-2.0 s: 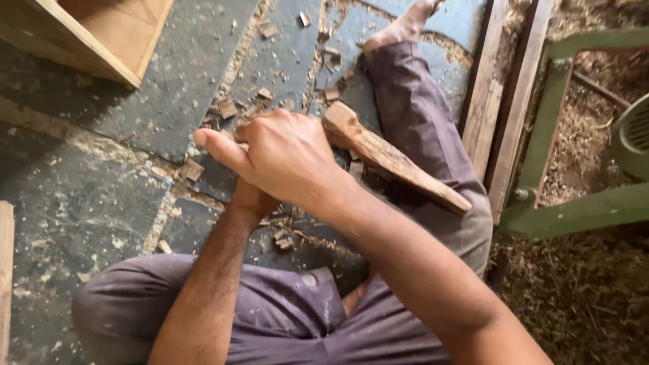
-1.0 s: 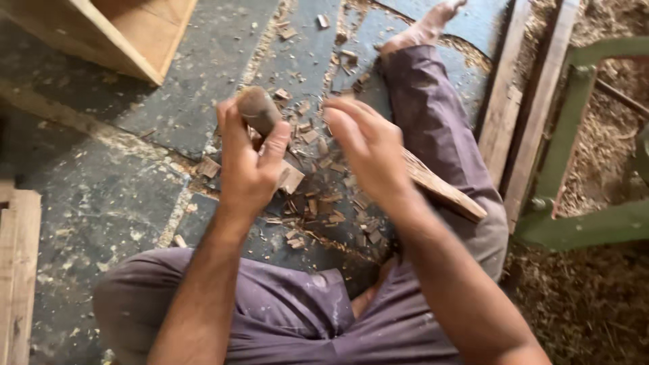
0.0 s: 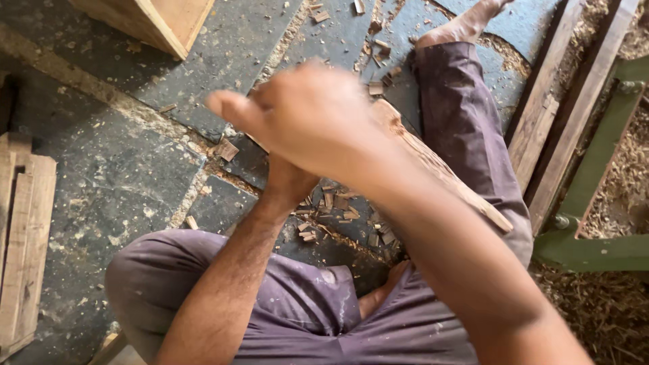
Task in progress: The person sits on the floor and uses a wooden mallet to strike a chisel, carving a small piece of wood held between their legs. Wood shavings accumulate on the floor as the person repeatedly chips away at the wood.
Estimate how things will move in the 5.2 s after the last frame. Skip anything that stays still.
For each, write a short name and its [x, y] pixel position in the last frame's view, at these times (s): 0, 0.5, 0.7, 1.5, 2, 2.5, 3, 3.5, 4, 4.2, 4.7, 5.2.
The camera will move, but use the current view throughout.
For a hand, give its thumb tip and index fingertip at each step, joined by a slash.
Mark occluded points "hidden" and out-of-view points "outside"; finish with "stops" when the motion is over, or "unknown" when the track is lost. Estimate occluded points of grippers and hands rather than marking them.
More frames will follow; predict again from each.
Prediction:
wooden-handled chisel: hidden hidden hidden [289, 141] [297, 134] [292, 139] [287, 143] [288, 143] [288, 145] [289, 145] [296, 146] [304, 147]
left hand: [332, 143]/[319, 126] [293, 145]/[315, 129] [310, 148]/[314, 120] [326, 142]/[313, 122] [330, 137]/[318, 116] [325, 141]/[304, 109] [326, 141]/[315, 123] [331, 133]/[327, 124] [331, 143]/[313, 115] [331, 143]/[313, 119] [329, 142]/[308, 112] [322, 154]/[303, 127]
right hand: [218, 109]/[268, 112] [212, 134]/[283, 155] [224, 120]/[286, 153] [279, 85]/[284, 110] [286, 71]/[291, 113] [207, 105]/[278, 138] [262, 92]/[285, 125] [263, 80]/[289, 132] [256, 52]/[289, 124] [255, 54]/[294, 127] [222, 81]/[289, 131] [223, 120]/[274, 137]

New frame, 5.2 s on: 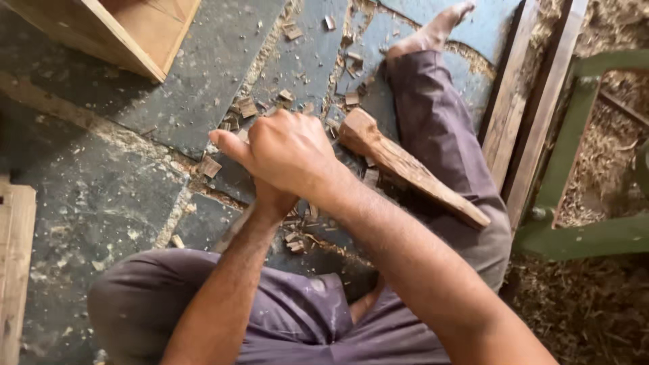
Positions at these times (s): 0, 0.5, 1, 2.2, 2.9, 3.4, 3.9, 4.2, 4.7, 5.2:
wooden-handled chisel: [291, 148] [298, 149] [331, 164] [303, 184] [275, 130] hidden hidden hidden hidden [269, 152]
narrow wooden workpiece: [233, 231] [245, 186] [251, 162] hidden [305, 210] stops
left hand: [311, 154]/[291, 129] [287, 139]/[274, 125] [255, 187]/[232, 163] [309, 163]/[308, 144] [309, 141]/[294, 118] [256, 152]/[280, 142] [275, 152]/[286, 138] [279, 158]/[286, 141] [295, 158]/[290, 136] [307, 152]/[294, 137]
right hand: [207, 126]/[261, 140] [317, 192]/[321, 163] [349, 203]/[346, 199] [328, 217]/[311, 212] [339, 141]/[319, 109] [216, 152]/[272, 177] [198, 127]/[266, 156] [206, 122]/[263, 158] [221, 135]/[259, 144] [341, 112]/[298, 119]

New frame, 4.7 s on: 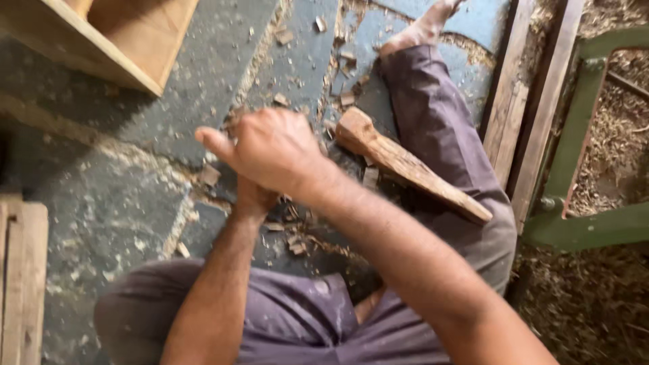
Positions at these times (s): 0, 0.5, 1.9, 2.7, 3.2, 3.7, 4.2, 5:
wooden-handled chisel: hidden [250, 141] hidden [216, 148] hidden hidden hidden hidden
left hand: [278, 145]/[274, 124] [288, 138]/[274, 124] [244, 141]/[255, 128] [247, 132]/[227, 126] [240, 156]/[246, 142] [228, 158]/[250, 139] [210, 143]/[247, 132] [224, 146]/[257, 134]
right hand: [194, 126]/[239, 134] [273, 90]/[253, 103] [160, 117]/[233, 146] [259, 99]/[245, 111] [173, 174]/[244, 175] [164, 153]/[243, 167] [192, 143]/[236, 159] [161, 167]/[240, 182]

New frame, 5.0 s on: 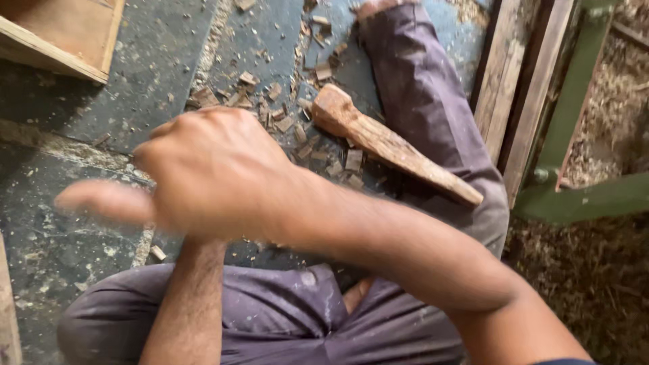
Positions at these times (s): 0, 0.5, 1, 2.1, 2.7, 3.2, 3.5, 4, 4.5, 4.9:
wooden-handled chisel: hidden hidden hidden [214, 155] [340, 143] [280, 180] [276, 155] [267, 148] [271, 147] [278, 144]
wooden mallet: [389, 145] [389, 145] [389, 145] [389, 145] [389, 145] [389, 145] [399, 140] [403, 138] [402, 137] [388, 104]
narrow wooden workpiece: hidden hidden hidden hidden [228, 203] [239, 207] [249, 211] [274, 220] stops
left hand: [187, 156]/[225, 138] [190, 150]/[225, 129] [192, 152]/[225, 127] [208, 135]/[218, 130] [245, 188]/[228, 171] [301, 168]/[299, 153] [314, 151]/[294, 149] [304, 145]/[285, 147] [310, 150]/[289, 151] [313, 145]/[293, 144]
right hand: [103, 199]/[206, 200] [123, 164]/[207, 180] [101, 175]/[200, 177] [270, 193]/[269, 124] [350, 193]/[340, 185] [324, 216]/[323, 200] [404, 162]/[426, 129] [404, 170]/[427, 135] [406, 170]/[428, 134] [406, 175]/[427, 125]

